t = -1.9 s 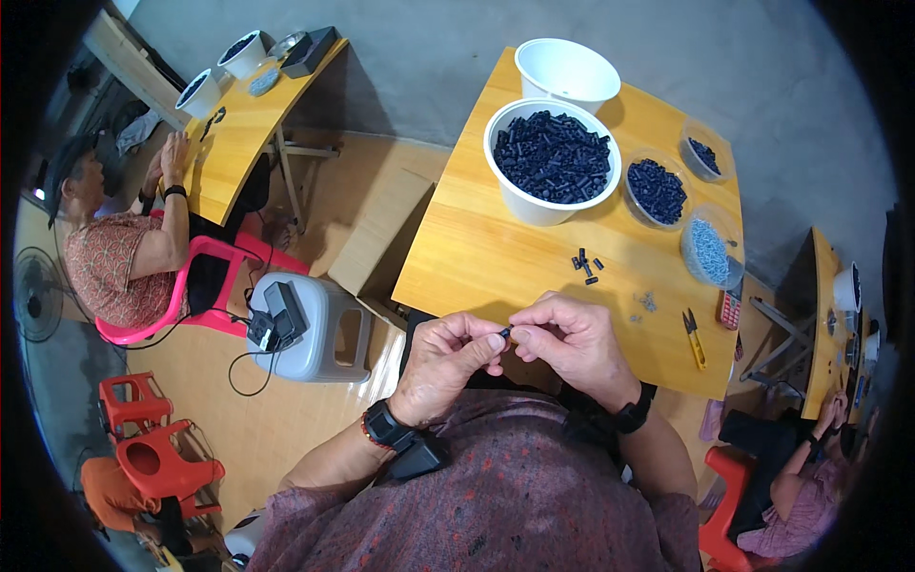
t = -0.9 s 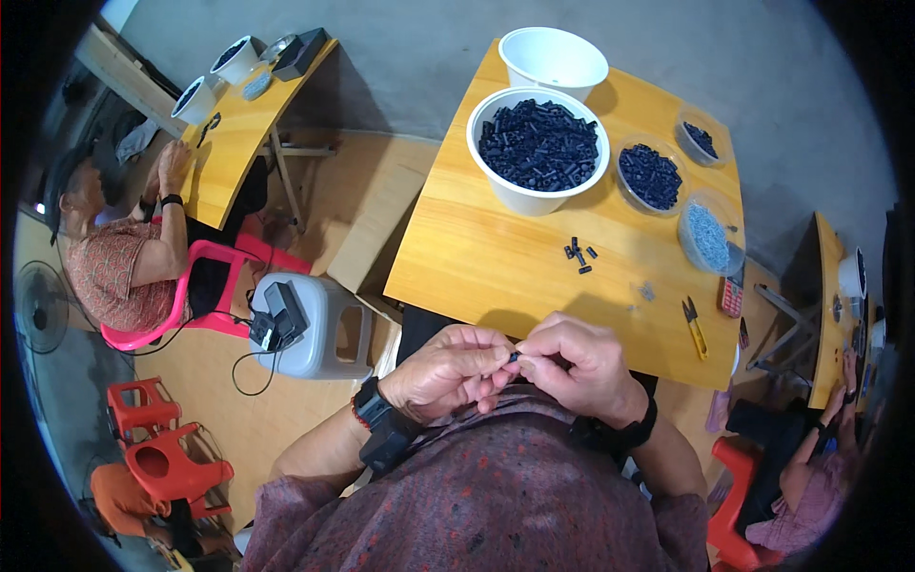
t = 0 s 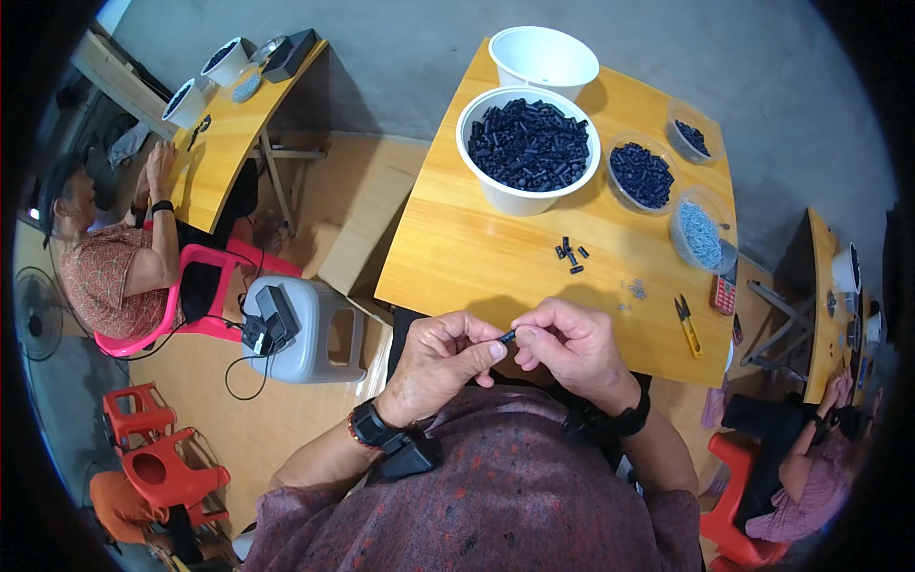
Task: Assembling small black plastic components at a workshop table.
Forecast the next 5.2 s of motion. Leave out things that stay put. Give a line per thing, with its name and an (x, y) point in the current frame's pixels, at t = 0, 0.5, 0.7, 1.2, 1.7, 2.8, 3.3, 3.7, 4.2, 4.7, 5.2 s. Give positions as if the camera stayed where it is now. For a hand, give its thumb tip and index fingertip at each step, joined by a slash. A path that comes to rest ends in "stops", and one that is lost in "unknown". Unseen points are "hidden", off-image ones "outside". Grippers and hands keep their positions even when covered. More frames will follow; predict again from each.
small black plastic component: (506, 336) (502, 338) (503, 338) (511, 342) (503, 331) (352, 271) hidden hidden hidden hidden hidden
handful of black plastic parts: hidden hidden hidden hidden hidden hidden hidden hidden (512, 130) (506, 125) (501, 115)
left hand: (499, 346)/(501, 340) (497, 344)/(494, 340) (501, 349)/(495, 348) (498, 336)/(506, 349) (487, 331)/(493, 336) (341, 278)/(338, 271) (486, 163)/(487, 146) (517, 174)/(526, 137) (505, 134)/(516, 125) (519, 103)/(526, 106) (514, 89)/(527, 95)
right hand: (525, 331)/(519, 332) (517, 336)/(512, 330) (514, 337)/(511, 333) (523, 341)/(516, 337) (500, 350)/(502, 320) (550, 340)/(548, 333) (584, 340)/(588, 332) stops

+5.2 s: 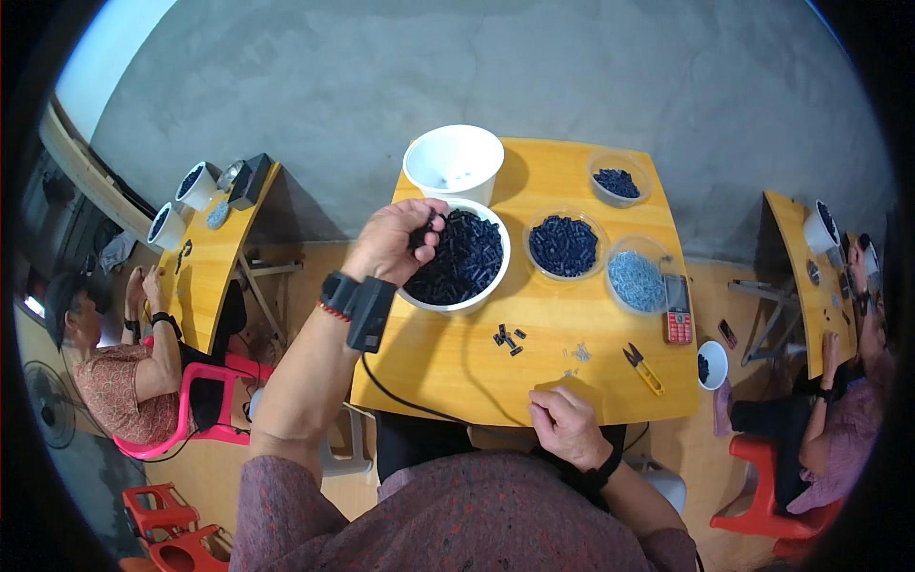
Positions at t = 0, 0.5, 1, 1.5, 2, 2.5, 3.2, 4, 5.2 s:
handful of black plastic parts: (420, 233) (448, 273) (475, 311) (498, 344) (481, 351) (480, 352) (477, 355) (478, 353) (490, 361)
left hand: (426, 206)/(439, 208) (436, 335)/(439, 341) (493, 351)/(494, 340) (489, 354)/(500, 330) (466, 363)/(487, 326) (462, 368)/(483, 324) (454, 364)/(471, 330) (465, 374)/(466, 331) (494, 384)/(475, 326)
right hand: (536, 408)/(537, 398) (536, 406)/(537, 395) (510, 346)/(503, 320) (510, 353)/(509, 309) (512, 354)/(506, 315) (503, 356)/(489, 331) (499, 364)/(481, 356) (506, 356)/(496, 348) (529, 367)/(518, 352)

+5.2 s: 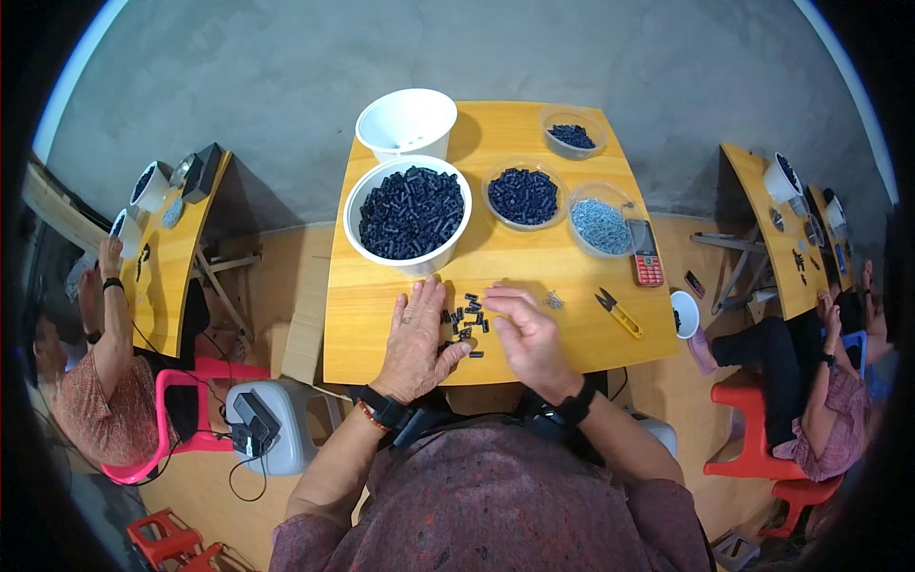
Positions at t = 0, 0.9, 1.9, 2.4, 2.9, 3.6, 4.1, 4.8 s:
small black plastic tube: hidden (478, 350) (452, 364) (446, 372) (450, 377) (439, 367) (390, 363) (393, 356)
tiny light blue insert: hidden (543, 321) (493, 350) (467, 364) hidden hidden hidden hidden
left hand: (468, 344)/(440, 285) (463, 361)/(473, 346) (447, 371)/(442, 362) (445, 375)/(440, 375) (451, 383)/(446, 382) (437, 370)/(434, 377) (388, 368)/(385, 367) (389, 358)/(393, 355)
right hand: (501, 320)/(489, 306) (559, 330)/(555, 323) (525, 359)/(524, 357) (475, 368)/(471, 361) (465, 381)/(459, 373) (450, 375)/(445, 373) (429, 305)/(427, 303) (455, 297)/(448, 290)

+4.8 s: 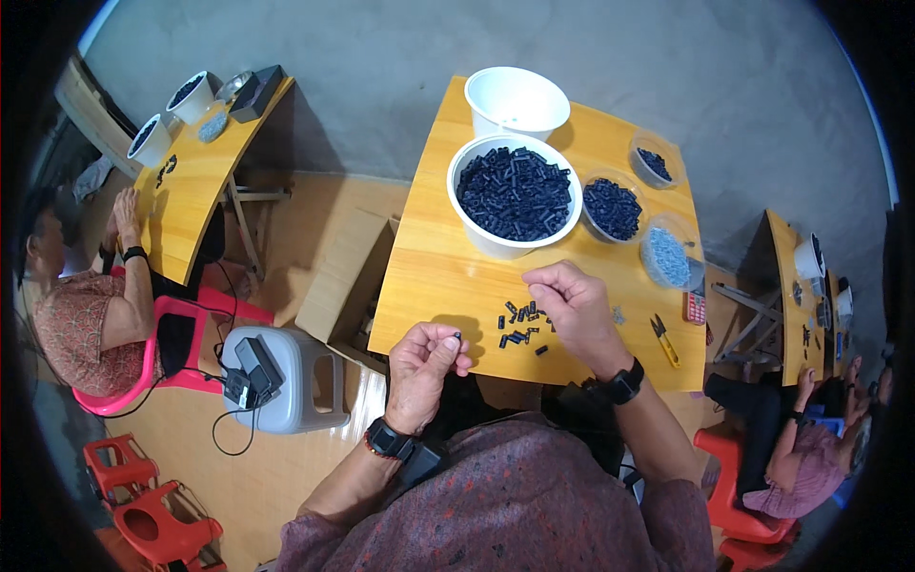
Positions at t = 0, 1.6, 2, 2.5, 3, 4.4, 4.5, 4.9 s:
small black plastic tube: (456, 336) (500, 356) (503, 358) (505, 360) (505, 368) (507, 371) (508, 370) (500, 384)
left hand: (453, 338)/(455, 335) (499, 360)/(497, 355) (497, 364)/(501, 353) (498, 365)/(501, 358) (492, 367)/(501, 367) (499, 373)/(501, 374) (496, 371)/(500, 372) (488, 382)/(494, 385)
right hand: (537, 290)/(530, 281) (511, 350)/(511, 347) (516, 346)/(512, 344) (516, 364)/(507, 354) (503, 385)/(511, 361) (516, 373)/(514, 365) (517, 375)/(514, 358) (498, 400)/(516, 388)

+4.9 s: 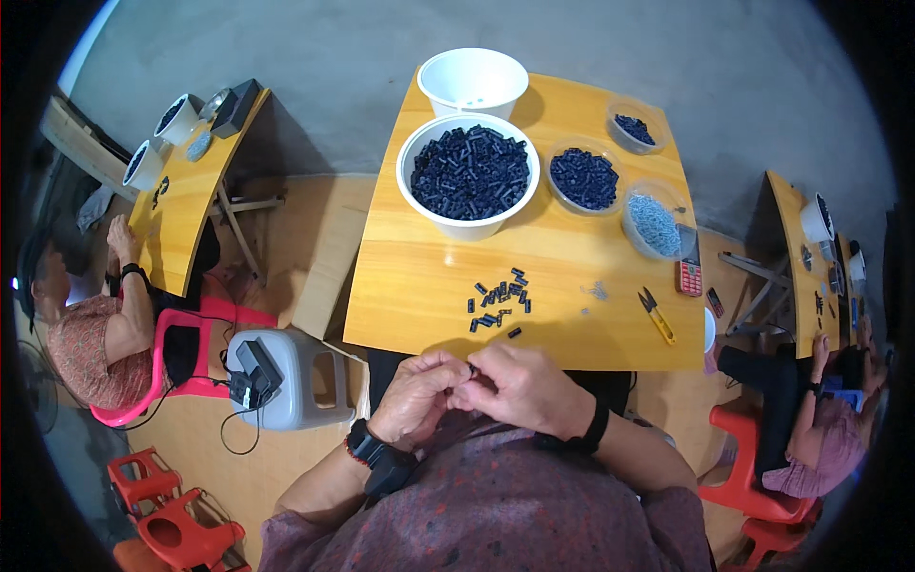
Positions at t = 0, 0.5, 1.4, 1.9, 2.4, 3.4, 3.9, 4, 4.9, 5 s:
small black plastic tube: (515, 332) (515, 332) (488, 361) (496, 369) (484, 363) (497, 359) (495, 361) (495, 362) (488, 365) (484, 369)
tiny light blue insert: hidden hidden hidden hidden (595, 300) (504, 355) (498, 358) hidden hidden hidden
left hand: (461, 369)/(467, 372) (443, 375)/(447, 374) (422, 354)/(415, 347) (490, 377)/(495, 372) (480, 369)/(479, 361) (494, 365)/(492, 354) (493, 365)/(493, 359) (492, 366)/(492, 361) (484, 365)/(488, 366) (478, 366)/(482, 367)
right hand: (469, 387)/(487, 374) (459, 398)/(469, 382) (502, 365)/(500, 358) (570, 342)/(570, 332) (604, 305)/(604, 303) (512, 355)/(511, 349) (507, 359)/(505, 354) (509, 358)/(507, 352) (501, 372)/(496, 366) (504, 369)/(499, 362)

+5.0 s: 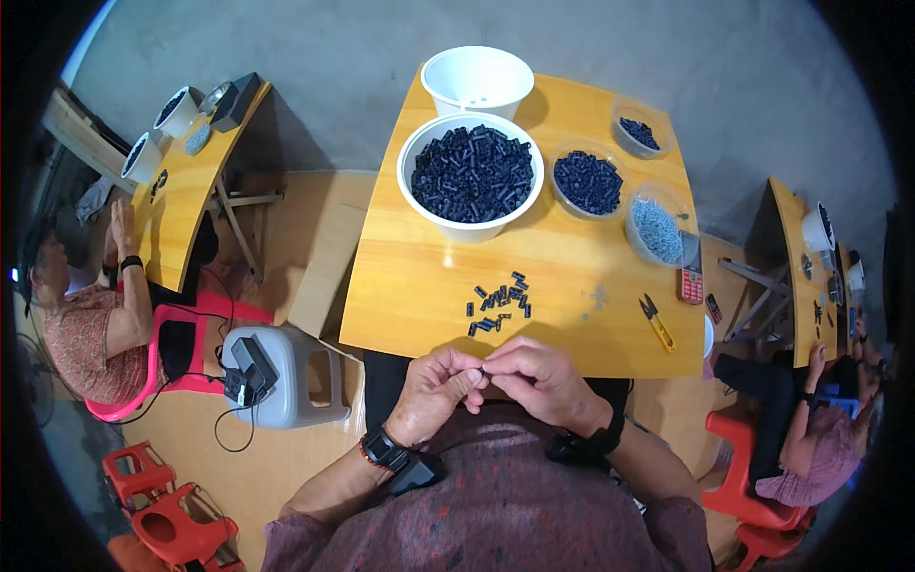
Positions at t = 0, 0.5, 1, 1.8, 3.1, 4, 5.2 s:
small black plastic tube: (482, 372) (455, 343) (465, 346) (470, 347) (478, 351) (484, 356) (476, 379)
left hand: (476, 367)/(480, 369) (449, 346)/(451, 344) (458, 347)/(463, 345) (465, 349)/(470, 347) (472, 352)/(476, 352) (478, 357)/(483, 357) (467, 372)/(471, 375)
right hand: (502, 371)/(497, 365) (507, 335)/(507, 326) (521, 347)/(516, 338) (502, 345)/(495, 339) (489, 346)/(488, 344) (496, 354)/(492, 352) (474, 388)/(492, 379)

